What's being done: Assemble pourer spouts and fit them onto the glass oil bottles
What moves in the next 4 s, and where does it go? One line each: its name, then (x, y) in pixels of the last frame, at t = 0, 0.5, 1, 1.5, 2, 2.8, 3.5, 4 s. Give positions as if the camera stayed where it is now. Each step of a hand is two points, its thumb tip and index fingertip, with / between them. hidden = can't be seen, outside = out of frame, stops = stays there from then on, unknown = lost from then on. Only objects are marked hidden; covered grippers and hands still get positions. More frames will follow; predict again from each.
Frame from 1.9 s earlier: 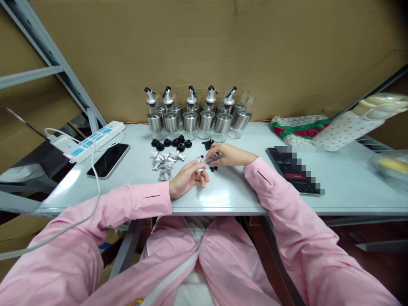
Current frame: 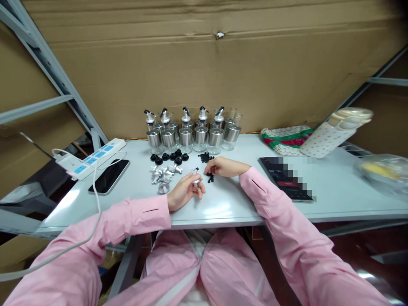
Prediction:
silver pourer spout: (196, 179) (196, 180) (205, 170) (214, 155) (212, 153) (205, 173) (201, 171) (198, 169)
black round stopper: hidden hidden hidden (176, 159) (171, 152) (199, 177) stops
left hand: (202, 174)/(201, 179) (195, 167)/(203, 182) (193, 158)/(202, 175) (178, 160)/(179, 159) (176, 151)/(177, 153) (198, 179)/(196, 179) (202, 183)/(193, 172) (201, 183)/(196, 171)
right hand: (219, 171)/(205, 176) (204, 167)/(198, 167) (203, 162)/(205, 167) (212, 145)/(215, 152) (213, 146)/(214, 150) (206, 172)/(206, 169) (202, 167)/(200, 168) (198, 166)/(196, 162)

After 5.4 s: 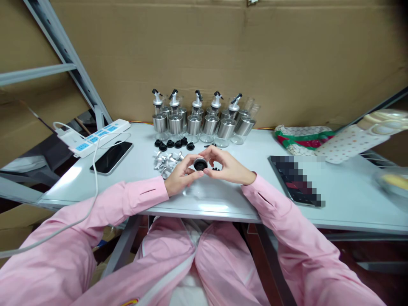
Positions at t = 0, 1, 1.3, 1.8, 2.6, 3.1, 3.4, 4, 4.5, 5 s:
left hand: (204, 173)/(202, 161) (204, 173)/(203, 165) (200, 172)/(203, 164) (204, 172)/(202, 165) (201, 177)/(197, 170) (200, 178)/(197, 171) (202, 172)/(195, 158) (200, 165)/(197, 158) (203, 170)/(202, 166) (203, 167)/(204, 160)
right hand: (203, 171)/(201, 160) (204, 172)/(201, 163) (204, 170)/(198, 160) (206, 172)/(197, 162) (203, 176)/(207, 170) (203, 177)/(207, 172) (204, 172)/(204, 162) (205, 161)/(202, 155) (226, 143)/(223, 144) (224, 151)/(221, 150)

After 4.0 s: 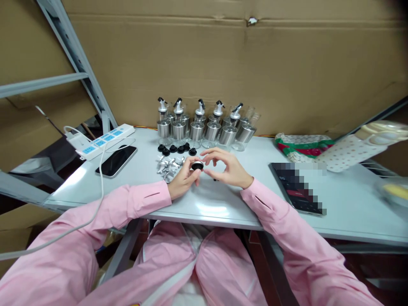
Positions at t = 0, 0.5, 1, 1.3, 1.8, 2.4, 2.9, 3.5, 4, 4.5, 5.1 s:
silver pourer spout: (197, 163) (200, 169) (204, 169) (203, 170) (204, 170) (205, 170) (204, 169) (204, 167) (205, 167) (204, 166) (201, 167)
black round stopper: (197, 167) (200, 172) (204, 174) (201, 175) hidden hidden hidden hidden hidden hidden hidden
black spout lever: hidden (220, 156) (221, 159) (221, 160) (211, 165) (210, 164) (210, 164) (208, 160) (207, 159) (204, 159) (202, 158)
left hand: (202, 170)/(200, 163) (205, 175)/(205, 171) (206, 172)/(207, 165) (206, 176)/(204, 161) (206, 175)/(206, 161) (206, 176)/(206, 157) (206, 175)/(207, 158) (207, 176)/(203, 156) (207, 175)/(201, 153) (207, 175)/(198, 153) (206, 174)/(199, 151)
right hand: (207, 167)/(205, 161) (228, 149)/(224, 150) (225, 156)/(223, 156) (223, 157)/(226, 157) (208, 162)/(210, 160) (208, 162)/(206, 160) (210, 163)/(208, 159) (208, 164)/(206, 160) (207, 161)/(205, 157) stops

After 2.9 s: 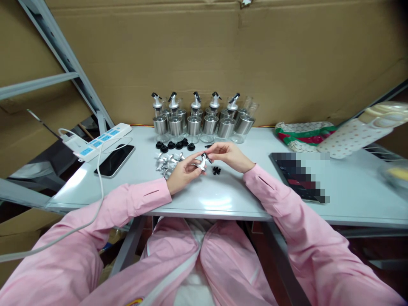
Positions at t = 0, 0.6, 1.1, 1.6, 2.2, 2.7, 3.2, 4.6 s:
black spout lever: (208, 158) (205, 155) (204, 153) (202, 154) (200, 152) (202, 149) (199, 151) (203, 159)
left hand: (204, 170)/(205, 152) (206, 170)/(200, 151) (206, 170)/(199, 148) (205, 170)/(196, 148) (204, 168)/(196, 146) (204, 167)/(197, 146) (203, 165)/(198, 149) (206, 175)/(202, 159)
right hand: (208, 158)/(206, 154) (206, 158)/(204, 154) (205, 156)/(203, 152) (206, 155)/(203, 148) (205, 154)/(202, 151) (206, 152)/(205, 149) (203, 156)/(202, 153) (200, 162)/(210, 169)

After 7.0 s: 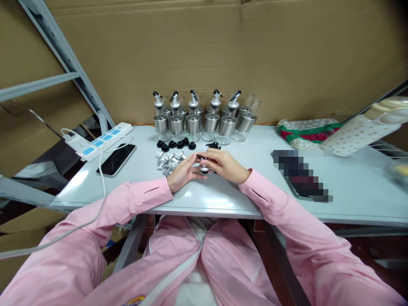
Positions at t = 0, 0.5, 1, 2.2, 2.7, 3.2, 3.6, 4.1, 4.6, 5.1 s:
silver pourer spout: (204, 166) (204, 167) (202, 167) (198, 167) (196, 167) stops
black round stopper: (204, 173) (205, 173) (203, 173) (197, 173) (196, 174) (195, 174) (195, 174) hidden hidden hidden
left hand: (198, 154)/(205, 156) (197, 155)/(204, 161) (197, 154)/(205, 164) (197, 154)/(203, 166) (193, 154)/(200, 169) (193, 153)/(200, 168) (192, 153)/(200, 167) (193, 155)/(199, 165) (195, 156)/(201, 164) (195, 157)/(203, 167)
right hand: (201, 162)/(194, 160) (204, 158)/(195, 159) (204, 158)/(198, 159) (206, 155)/(203, 157) (204, 156)/(201, 154) (205, 157)/(199, 156) (202, 162)/(195, 159) (202, 165)/(195, 160) stops

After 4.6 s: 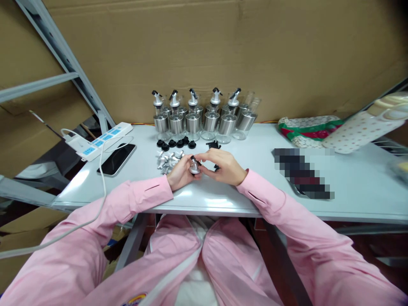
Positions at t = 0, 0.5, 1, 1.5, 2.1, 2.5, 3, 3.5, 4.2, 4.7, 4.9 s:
silver pourer spout: (194, 167) (195, 168) (193, 168) (194, 169) (227, 128) (228, 127) (253, 100) (275, 103) (245, 125) (220, 143) (217, 147)
black round stopper: hidden hidden hidden hidden (227, 135) (236, 129) (250, 120) (266, 110) (240, 133) (216, 153) (214, 156)
black spout lever: (196, 160) (195, 161) (193, 160) (196, 161) (220, 133) (235, 116) (252, 97) (293, 92) (257, 109) (228, 123) (224, 126)
glass oil bottle with steel sleeve: (245, 121) (245, 121) (245, 121) (245, 121) (245, 121) (245, 121) (244, 121) (250, 132) (209, 174) (209, 178) (208, 179)
left hand: (195, 155)/(201, 163) (195, 156)/(203, 165) (195, 157)/(199, 165) (196, 151)/(201, 163) (198, 153)/(203, 163) (197, 144)/(201, 137) (219, 181)/(229, 175) (218, 185)/(217, 157) (209, 197)/(217, 186) (208, 202)/(218, 187) (208, 203)/(218, 186)
right hand: (201, 166)/(193, 159) (202, 165)/(193, 161) (201, 168)/(192, 165) (196, 166)/(197, 169) (231, 118)/(224, 127) (232, 117)/(228, 123) (249, 102)/(252, 102) (284, 97)/(270, 101) unknown

